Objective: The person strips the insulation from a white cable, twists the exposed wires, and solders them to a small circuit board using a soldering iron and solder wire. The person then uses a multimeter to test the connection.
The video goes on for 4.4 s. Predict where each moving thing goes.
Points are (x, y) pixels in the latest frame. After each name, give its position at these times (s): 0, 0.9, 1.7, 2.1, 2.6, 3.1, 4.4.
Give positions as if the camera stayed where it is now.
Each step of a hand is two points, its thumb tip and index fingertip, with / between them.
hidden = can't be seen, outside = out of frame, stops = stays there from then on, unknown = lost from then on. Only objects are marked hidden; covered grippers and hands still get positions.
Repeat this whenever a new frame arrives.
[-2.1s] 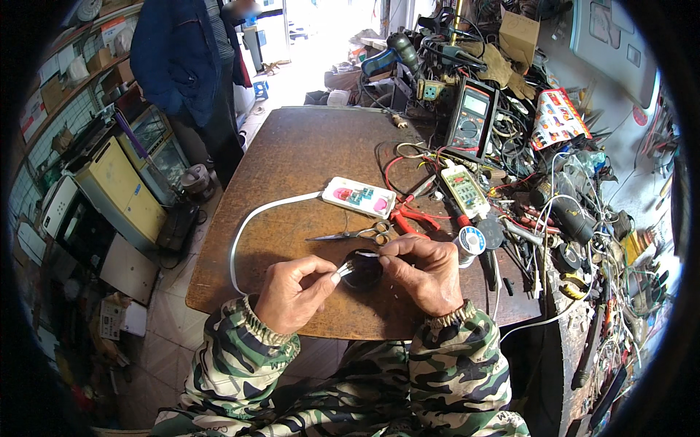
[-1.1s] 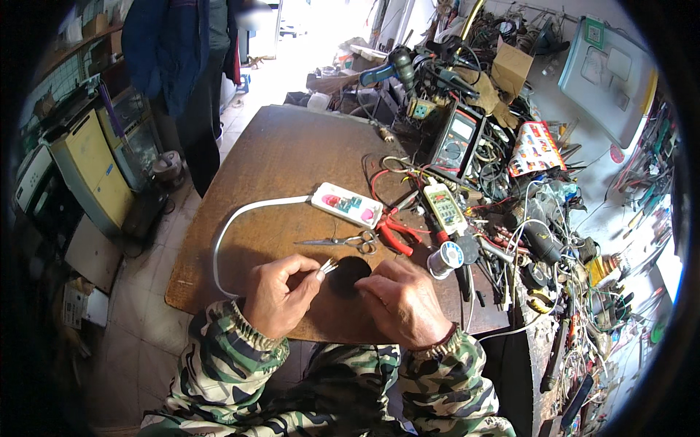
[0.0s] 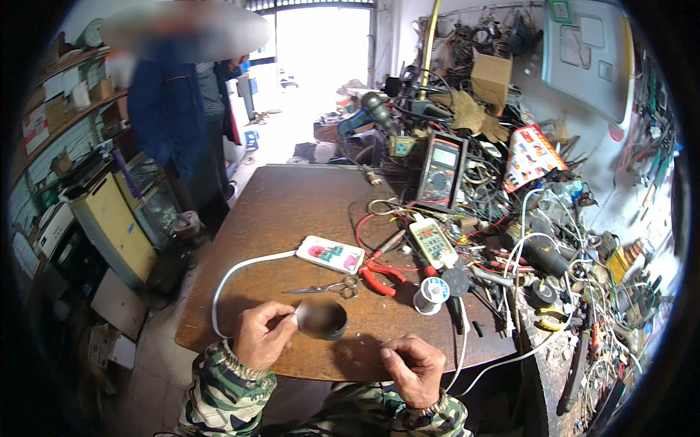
white flat cable: (218, 291) (233, 277) (237, 273) (235, 275) (236, 275) (228, 280) (218, 295)
small round black flux tin: (324, 319) (324, 319) (324, 319) (324, 319) (324, 319) (324, 319) (336, 224)
left hand: (295, 318)/(296, 317) (286, 313)/(287, 317) (284, 312)/(283, 315) (286, 313)/(284, 318) (287, 313)/(284, 316) (287, 317)/(289, 318) (304, 336)/(299, 325)
right hand: (385, 351)/(386, 350) (378, 349)/(379, 346) (377, 350)/(378, 347) (376, 349)/(378, 346) (377, 350)/(378, 347) (379, 351)/(380, 347) (334, 239)/(351, 194)

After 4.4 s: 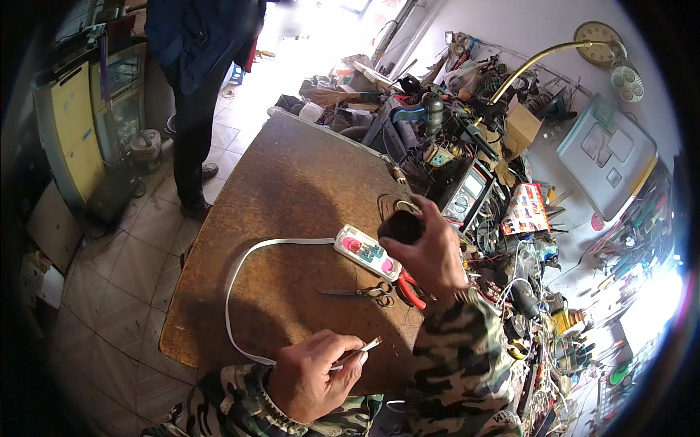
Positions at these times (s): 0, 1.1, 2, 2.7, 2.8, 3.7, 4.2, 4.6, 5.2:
white flat cable: (230, 290) (256, 276) (238, 297) (262, 302) (273, 291) (321, 285) (363, 312) (355, 310) (363, 329)
small round black flux tin: (400, 229) (384, 223) stops
left hand: (361, 356)/(357, 343) (339, 339)/(335, 336) (337, 326)/(329, 325) (354, 293)/(359, 291) (370, 273)/(374, 269) (344, 203)/(349, 207) (400, 258)/(404, 246) (389, 251)/(390, 246) (393, 257)/(390, 245)
right hand: (387, 242)/(414, 198) (435, 401)/(441, 393) (409, 312)/(417, 297) (409, 261)/(394, 269) (407, 261)/(393, 268) (414, 264)/(404, 260) (406, 269)/(391, 268) (409, 269)/(386, 269) (437, 265)/(416, 261)

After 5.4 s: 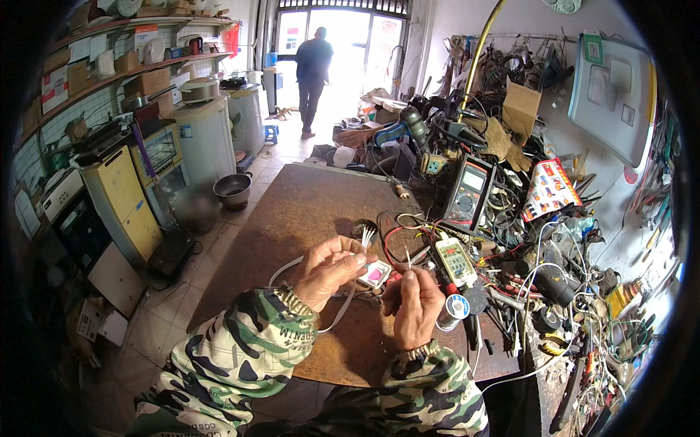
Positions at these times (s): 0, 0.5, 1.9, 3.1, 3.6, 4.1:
left hand: (359, 256)/(363, 251) (352, 243)/(367, 248) (374, 271)/(381, 269) unknown
right hand: (409, 271)/(394, 269) (358, 303)/(360, 290) (393, 263)/(389, 272) unknown

